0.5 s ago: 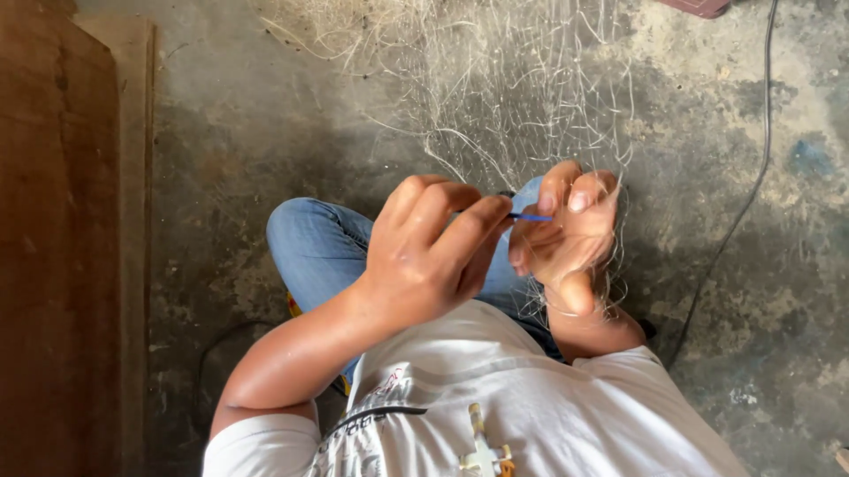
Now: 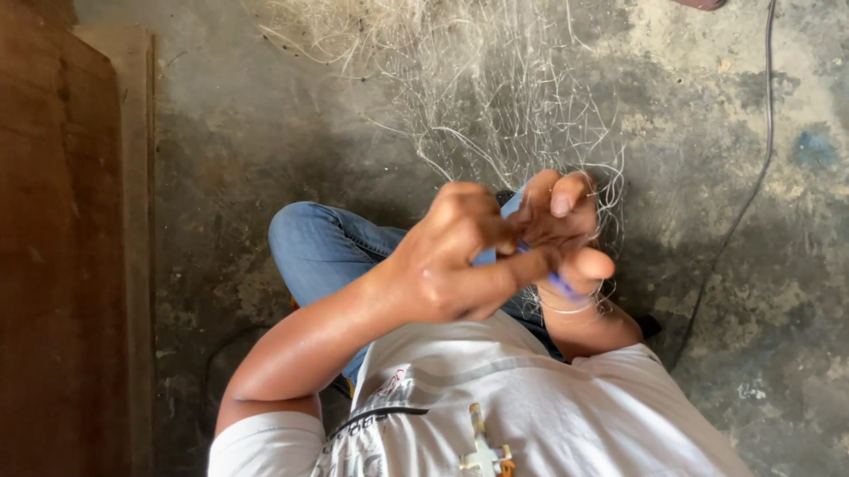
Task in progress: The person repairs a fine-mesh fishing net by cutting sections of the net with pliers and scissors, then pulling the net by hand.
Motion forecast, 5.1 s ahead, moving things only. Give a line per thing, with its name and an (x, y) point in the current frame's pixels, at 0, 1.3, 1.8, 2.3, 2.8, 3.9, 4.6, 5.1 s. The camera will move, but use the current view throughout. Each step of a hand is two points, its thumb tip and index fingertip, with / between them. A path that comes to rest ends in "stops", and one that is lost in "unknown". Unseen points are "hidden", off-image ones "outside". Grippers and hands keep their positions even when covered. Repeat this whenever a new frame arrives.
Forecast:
small blue cutting tool: (544, 269) (411, 195) (420, 200) (409, 193) (434, 198) (458, 242) (651, 394) (477, 292)
fine-mesh fishing net: (504, 93) (504, 102) (512, 100) (504, 100) (507, 96) (518, 77) (513, 83) (515, 87)
left hand: (537, 274)/(552, 265) (407, 203)/(419, 203) (416, 208)/(423, 207) (407, 202)/(415, 202) (432, 201)/(440, 204) (448, 247)/(462, 232) (626, 372)/(633, 373) (470, 310)/(479, 275)
right hand: (596, 269)/(559, 211) (686, 230)/(597, 175) (714, 229)/(620, 170) (737, 195)/(622, 162) (732, 228)/(610, 177) (751, 225)/(650, 187) (735, 276)/(615, 224) (713, 287)/(607, 207)

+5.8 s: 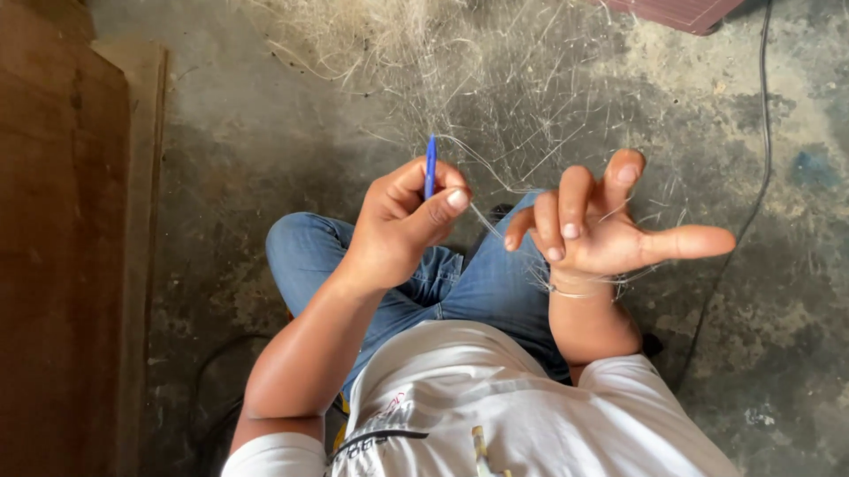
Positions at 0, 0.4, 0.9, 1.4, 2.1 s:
small blue cutting tool: (430, 172) (419, 166) (403, 180) (423, 206) (409, 195)
left hand: (463, 195)/(455, 204) (455, 189)/(448, 198) (439, 190)/(429, 158) (441, 214)/(462, 209) (453, 199)/(452, 193)
right hand: (730, 244)/(618, 188) (715, 222)/(616, 174) (704, 235)/(600, 187) (707, 238)/(591, 197) (700, 205)/(591, 180)

